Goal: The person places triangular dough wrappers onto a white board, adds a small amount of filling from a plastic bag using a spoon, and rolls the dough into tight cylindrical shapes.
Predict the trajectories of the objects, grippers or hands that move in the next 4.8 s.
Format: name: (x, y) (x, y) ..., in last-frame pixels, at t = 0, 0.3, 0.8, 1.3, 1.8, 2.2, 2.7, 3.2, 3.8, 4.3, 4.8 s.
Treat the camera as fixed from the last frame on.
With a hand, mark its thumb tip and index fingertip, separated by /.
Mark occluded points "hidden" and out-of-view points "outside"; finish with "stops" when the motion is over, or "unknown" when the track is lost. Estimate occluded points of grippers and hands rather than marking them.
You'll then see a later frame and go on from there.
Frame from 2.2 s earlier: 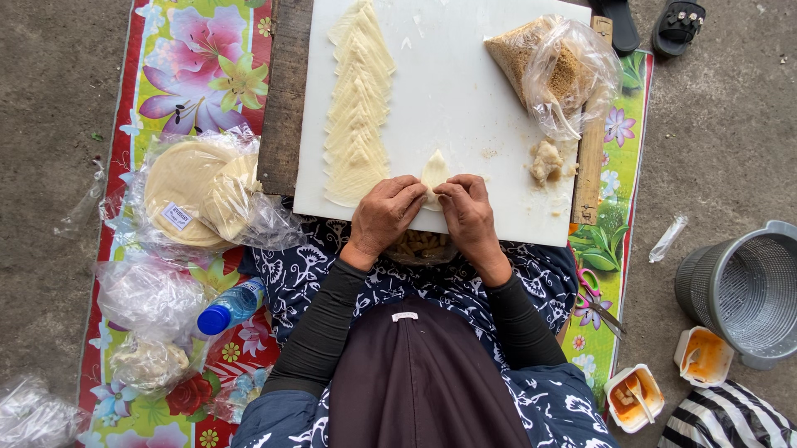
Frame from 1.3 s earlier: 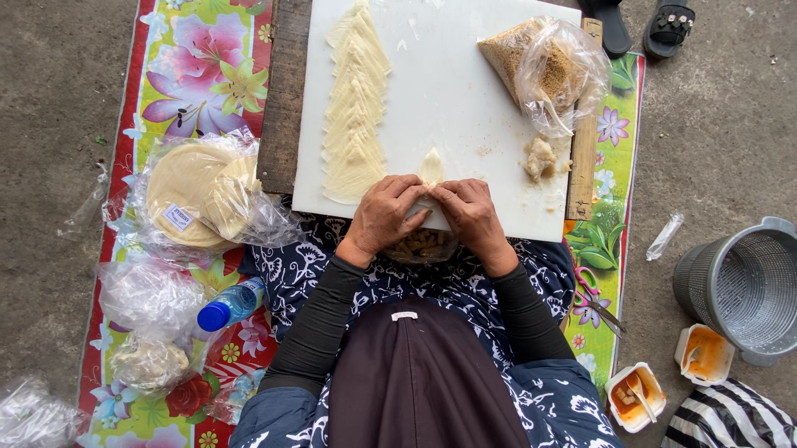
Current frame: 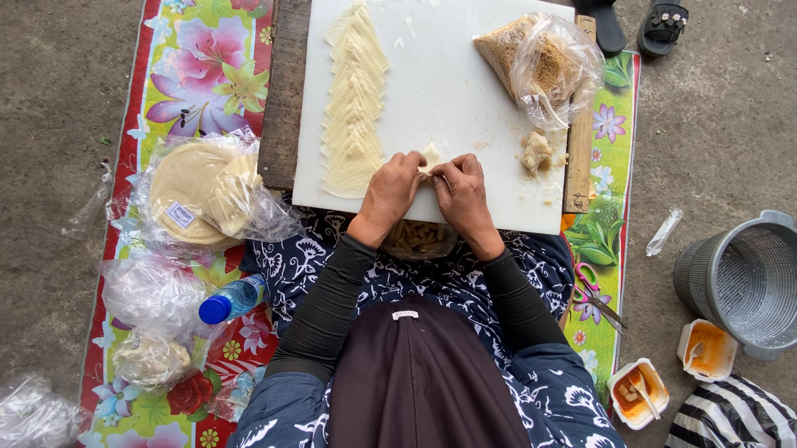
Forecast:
triangular dough wrapper: (430, 161) (429, 160) (433, 159) (430, 159) (429, 157) (428, 159) (427, 156) (427, 155) (428, 182) (428, 164) (421, 201)
left hand: (424, 174)/(419, 165) (424, 171)/(417, 162) (425, 181)/(421, 178) (423, 173)/(417, 170) (423, 171)/(416, 166) (422, 166)/(415, 163) (422, 165)/(417, 160) (422, 163)/(417, 157) (416, 186)/(415, 180) (421, 150)/(418, 137) (389, 193)/(393, 178)
right hand: (434, 177)/(432, 173) (435, 175)/(434, 170) (432, 184)/(435, 177) (428, 182)/(432, 175) (429, 176)/(431, 170) (429, 174)/(432, 161) (431, 166)/(432, 155) (431, 164)/(433, 154) (438, 196)/(435, 180) (426, 177)/(434, 144) (428, 235)/(424, 211)

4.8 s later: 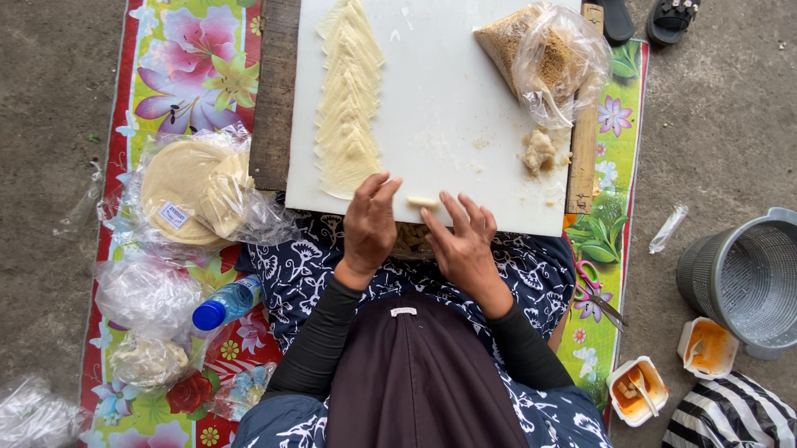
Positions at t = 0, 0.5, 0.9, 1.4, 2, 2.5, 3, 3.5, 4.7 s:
triangular dough wrapper: hidden (363, 181) (363, 181) (360, 174) (439, 165) (428, 188) stops
small white plastic spoon: (548, 100) (548, 100) (548, 100) (548, 100) (548, 100) (548, 100) (575, 103) (567, 91) (556, 121)
left hand: (389, 194)/(393, 178) (349, 186)/(334, 178) (347, 180)/(338, 177) (341, 166)/(333, 159) (377, 173)/(378, 170) (407, 184)/(402, 185) (409, 188)/(397, 194) (406, 186)/(396, 186) (403, 183)/(395, 183)
right hand: (429, 236)/(425, 212) (425, 276)/(420, 267) (417, 260)/(415, 244) (374, 186)/(375, 177) (431, 182)/(430, 175) (474, 173)/(471, 166) (575, 119)/(575, 116) (567, 109)/(567, 115) (569, 136)/(567, 134)

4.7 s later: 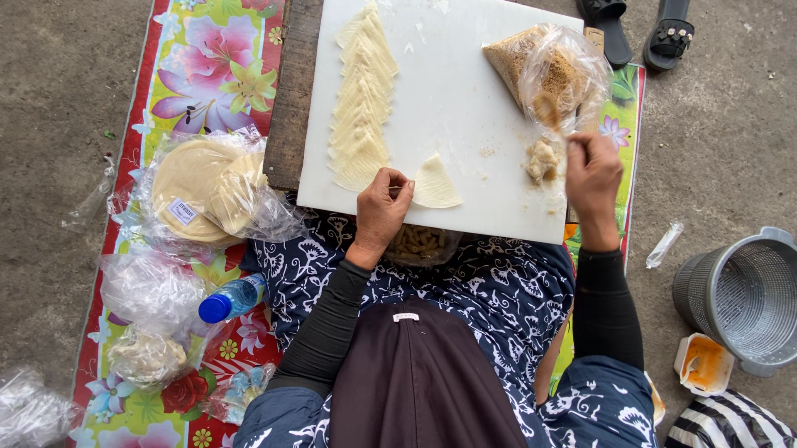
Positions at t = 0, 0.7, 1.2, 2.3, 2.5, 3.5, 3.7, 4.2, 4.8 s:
triangular dough wrapper: (435, 187) (435, 187) (435, 187) (440, 180) (437, 179) (436, 172) (433, 171) (433, 170) (436, 180)
small white plastic spoon: (562, 126) (448, 190) (526, 149) (562, 105) stops
left hand: (412, 182)/(404, 182) (409, 179)/(403, 179) (407, 179)/(403, 178) (423, 190)/(421, 179) (425, 190)/(423, 179) (429, 203)/(427, 188) (429, 198)/(427, 187) (428, 193)/(426, 184) (424, 197)/(428, 191)
right hand: (573, 141)/(571, 138) (482, 202)/(470, 189) (546, 167)/(544, 165) (459, 202)/(457, 189) (447, 198)/(445, 187) (441, 197)/(437, 185) (443, 206)/(437, 189) (438, 205)/(438, 191) (443, 195)/(441, 192)

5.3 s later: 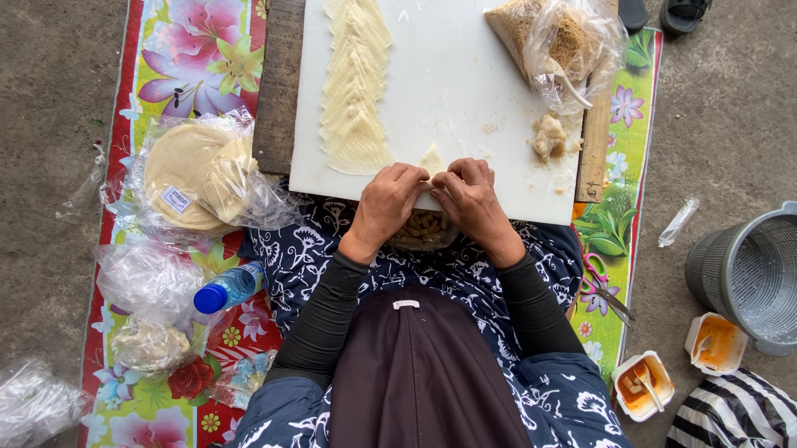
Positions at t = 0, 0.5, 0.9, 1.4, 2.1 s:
triangular dough wrapper: (431, 165) (429, 163) (428, 161) (427, 160) (418, 153)
left hand: (422, 184)/(422, 175) (424, 181)/(419, 173) (423, 178)/(419, 171) (422, 168)/(416, 164) (402, 156)/(404, 153)
right hand: (433, 191)/(436, 181) (431, 186)/(435, 180) (435, 183)/(434, 170) (434, 173)/(430, 162) (415, 175)/(434, 133)

